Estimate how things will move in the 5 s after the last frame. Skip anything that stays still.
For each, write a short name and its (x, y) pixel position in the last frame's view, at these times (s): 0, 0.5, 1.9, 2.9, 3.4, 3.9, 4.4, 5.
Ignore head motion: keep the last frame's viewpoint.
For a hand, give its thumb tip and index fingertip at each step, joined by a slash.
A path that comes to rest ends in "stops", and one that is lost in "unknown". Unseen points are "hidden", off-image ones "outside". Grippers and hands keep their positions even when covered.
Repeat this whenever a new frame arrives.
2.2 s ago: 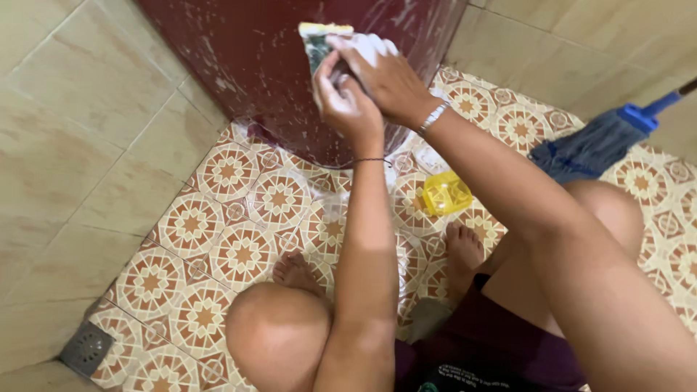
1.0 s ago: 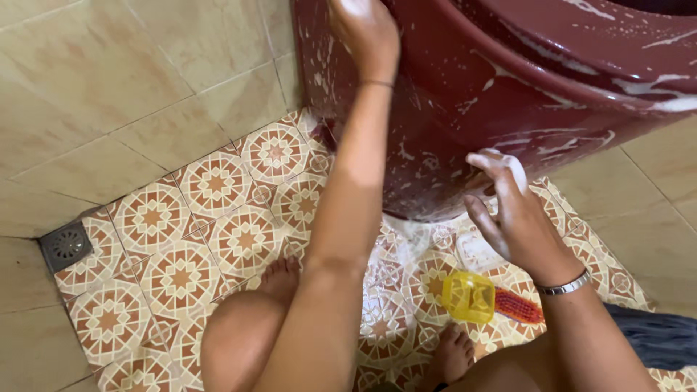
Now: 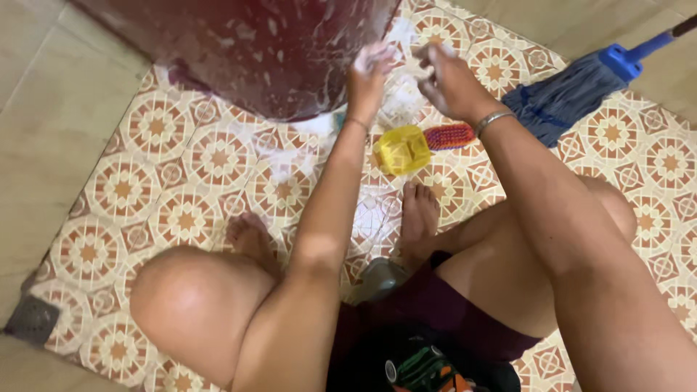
yellow and green sponge: (340, 120) (340, 120) (384, 42) (323, 118) (304, 123) (293, 154) (278, 135) (276, 97)
left hand: (383, 56)/(385, 46) (322, 148)/(307, 137) (310, 150)/(296, 137) (263, 171)/(254, 164) (267, 169)/(258, 165) (293, 160)/(294, 169) (274, 148)/(274, 153) (256, 107)/(271, 106)
right hand: (420, 87)/(417, 62) (429, 107)/(432, 95) (383, 50)/(382, 53) (335, 126)/(334, 128) (328, 118)/(318, 117) (304, 160)/(309, 162) (288, 146)/(294, 145) (319, 91)/(300, 93)

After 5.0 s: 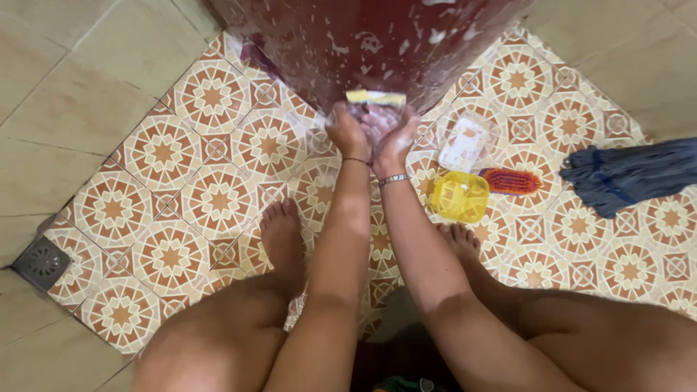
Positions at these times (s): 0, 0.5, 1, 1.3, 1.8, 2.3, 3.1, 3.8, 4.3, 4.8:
yellow and green sponge: (376, 106) (374, 106) (373, 107) (379, 131) (412, 114) outside (342, 111) (313, 39) outside (398, 102)
left hand: (340, 102)/(354, 106) outside (371, 104)/(362, 108) (373, 138)/(365, 134) (394, 118)/(392, 119) (493, 10)/outside (334, 114)/(335, 113) (309, 65)/(303, 42) outside (376, 114)/(381, 101)
right hand: (414, 106)/(391, 101) outside (396, 107)/(389, 110) (388, 133)/(385, 132) (414, 116)/(421, 113) outside (363, 129)/(349, 114) (342, 90)/(325, 75) (489, 17)/outside (401, 106)/(413, 104)

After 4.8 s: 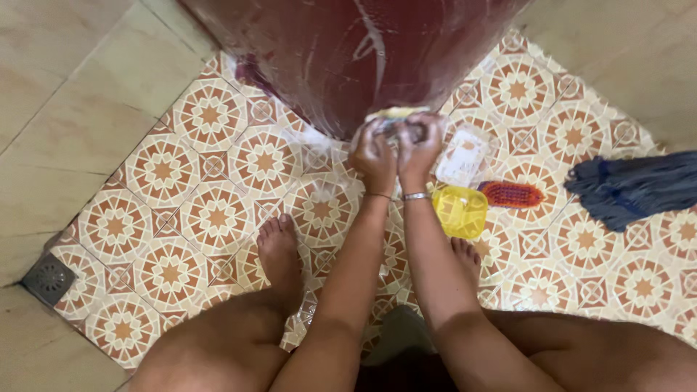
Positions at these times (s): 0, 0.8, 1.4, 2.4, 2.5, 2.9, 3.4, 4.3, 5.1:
yellow and green sponge: (396, 120) (420, 128) hidden (363, 144) (362, 147) (369, 111) (466, 13) hidden hidden
left hand: (374, 132)/(379, 120) (409, 139)/(409, 131) (398, 98)/(408, 97) (367, 150)/(357, 143) (363, 149)/(358, 143) (362, 114)/(356, 107) (473, 20)/outside outside outside
right hand: (400, 123)/(411, 121) (420, 136)/(434, 125) unknown

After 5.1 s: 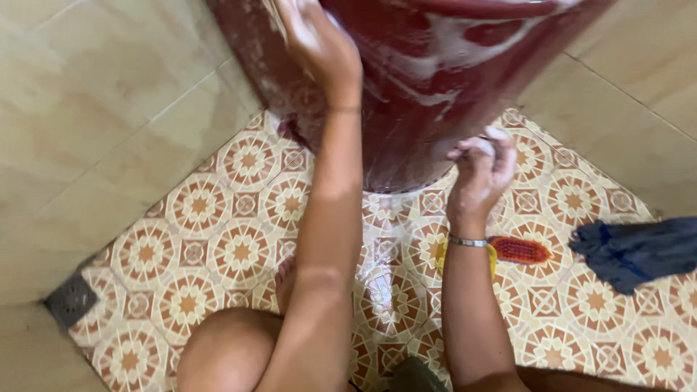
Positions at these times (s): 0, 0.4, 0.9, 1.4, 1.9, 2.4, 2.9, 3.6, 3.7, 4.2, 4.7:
yellow and green sponge: hidden (537, 24) (574, 27) outside outside hidden hidden (459, 134) (458, 135) (489, 125) (538, 61)
left hand: outside (516, 68)/(557, 36) (548, 70)/(577, 32) (556, 24)/outside (545, 26)/outside outside unknown
right hand: (480, 143)/(492, 130) (537, 165)/(543, 153) (527, 171)/(530, 162) (505, 177)/(505, 169) (505, 183)/(506, 174) (505, 183)/(505, 175) (516, 182)/(514, 175) (532, 208)/(530, 201) (534, 208)/(532, 202) (522, 199)/(519, 192) (499, 195)/(497, 189)

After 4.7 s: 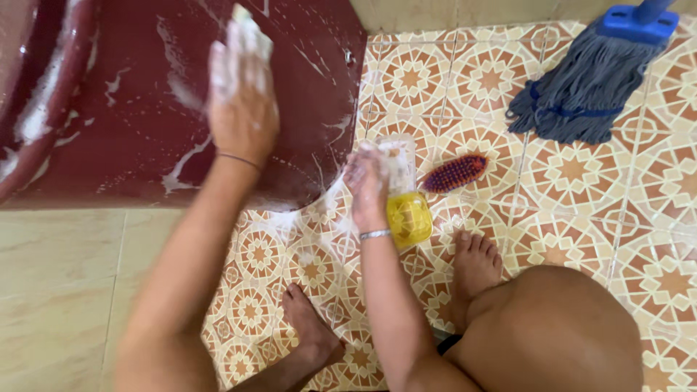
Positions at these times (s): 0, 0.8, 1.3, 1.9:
yellow and green sponge: (249, 35) (332, 121) (253, 76) (98, 199)
left hand: (264, 81)/(260, 36) (339, 141)/(339, 115) (260, 114)/(256, 73) (147, 205)/(93, 194)
right hand: (360, 155)/(358, 147) (397, 158)/(399, 150) (354, 154)/(353, 146) (85, 158)/(79, 146)

